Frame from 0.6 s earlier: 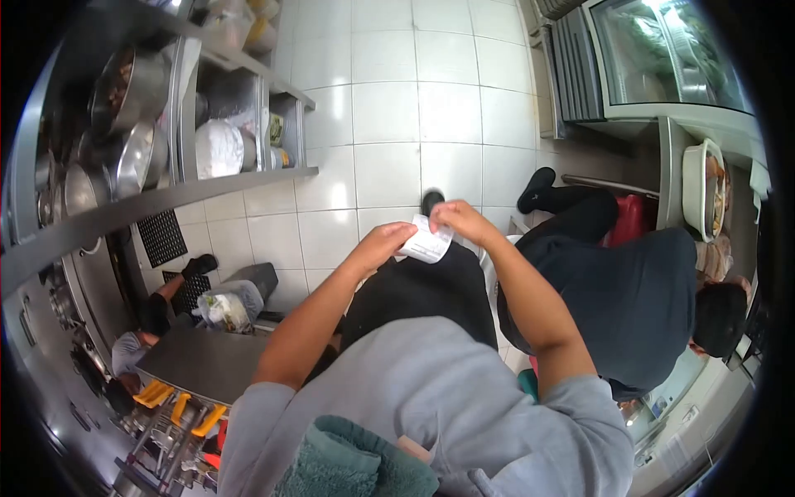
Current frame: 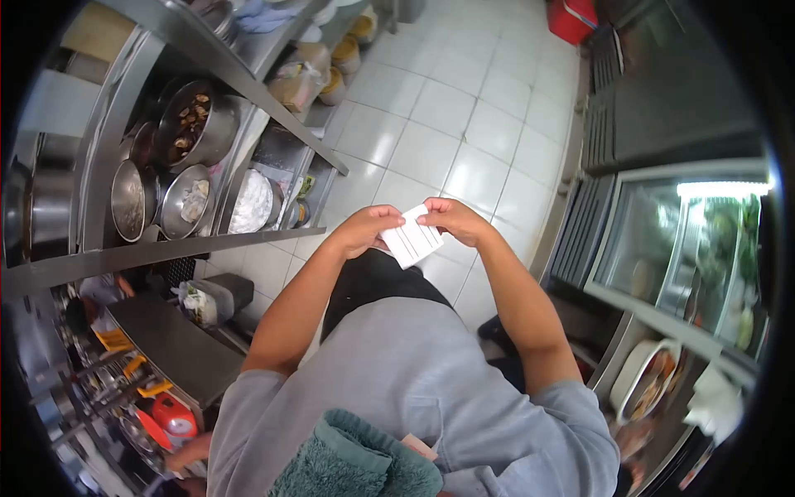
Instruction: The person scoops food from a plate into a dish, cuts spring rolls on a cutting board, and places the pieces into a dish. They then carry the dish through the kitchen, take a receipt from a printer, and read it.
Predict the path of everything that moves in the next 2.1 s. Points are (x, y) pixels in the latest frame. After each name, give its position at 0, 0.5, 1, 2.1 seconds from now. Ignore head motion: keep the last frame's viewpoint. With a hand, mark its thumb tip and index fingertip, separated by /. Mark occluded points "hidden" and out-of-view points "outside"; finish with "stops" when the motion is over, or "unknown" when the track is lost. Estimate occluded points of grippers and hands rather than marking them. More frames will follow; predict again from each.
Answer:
white paper receipt: (412, 236) (423, 71) (417, 0) hidden
left hand: (400, 217)/(406, 221) (411, 69)/(417, 72) outside/(410, 1) (328, 11)/(331, 18)
right hand: (421, 218)/(421, 221) (439, 78)/(441, 82) (431, 6)/(428, 7) unknown

